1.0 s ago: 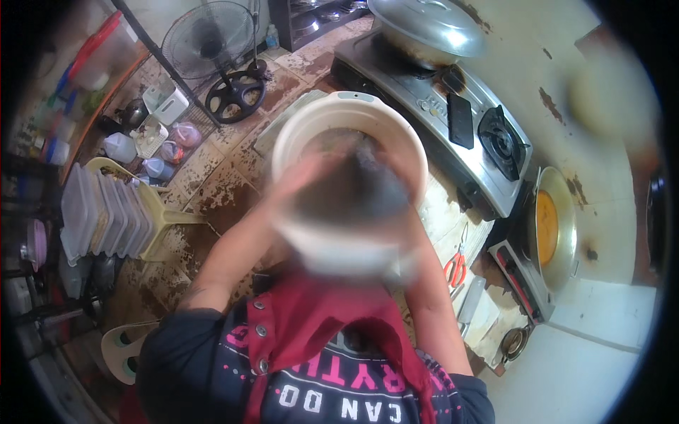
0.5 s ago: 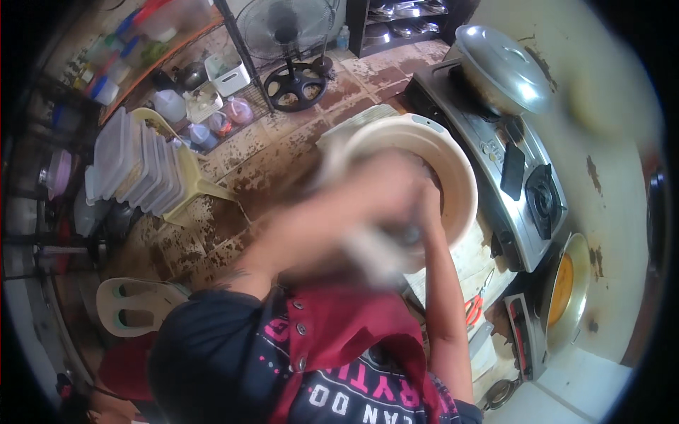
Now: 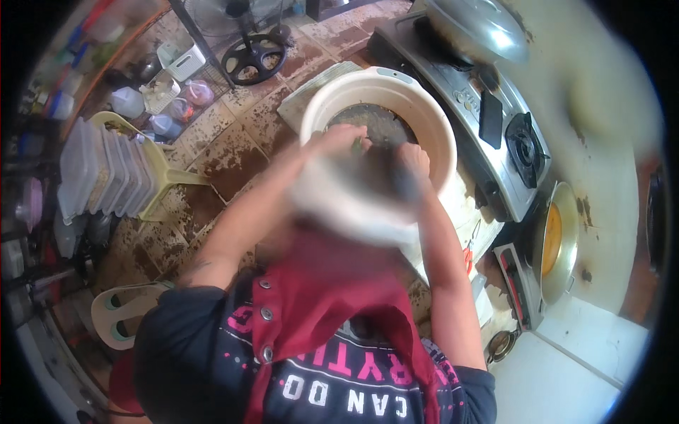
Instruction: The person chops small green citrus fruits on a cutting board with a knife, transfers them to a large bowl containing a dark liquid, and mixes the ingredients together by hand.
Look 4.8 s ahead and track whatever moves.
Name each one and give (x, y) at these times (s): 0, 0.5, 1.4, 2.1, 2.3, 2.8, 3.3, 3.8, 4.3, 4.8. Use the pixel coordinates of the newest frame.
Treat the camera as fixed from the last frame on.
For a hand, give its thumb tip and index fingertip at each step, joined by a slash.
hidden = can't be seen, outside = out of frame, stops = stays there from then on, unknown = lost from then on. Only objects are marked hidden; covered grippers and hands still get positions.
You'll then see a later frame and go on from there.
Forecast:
handful of small green citrus halves: (358, 146) (366, 144) (351, 140) (358, 145) (360, 145) (377, 139) (387, 142) (371, 137) (373, 139) (375, 142)
left hand: (363, 131)/(364, 135) (375, 120)/(379, 131) (363, 127)/(368, 128) (370, 125)/(372, 134) (371, 123)/(372, 135) (384, 112)/(388, 128) (387, 141)/(388, 146) (375, 126)/(376, 135) (383, 129)/(390, 131) (385, 130)/(391, 133)
right hand: (398, 154)/(400, 158) (384, 133)/(381, 127) (406, 137)/(405, 126) (395, 154)/(395, 156) (395, 155)/(397, 158) (391, 127)/(392, 123) (389, 146)/(391, 141) (401, 138)/(402, 146) (386, 139)/(387, 127) (397, 132)/(395, 127)

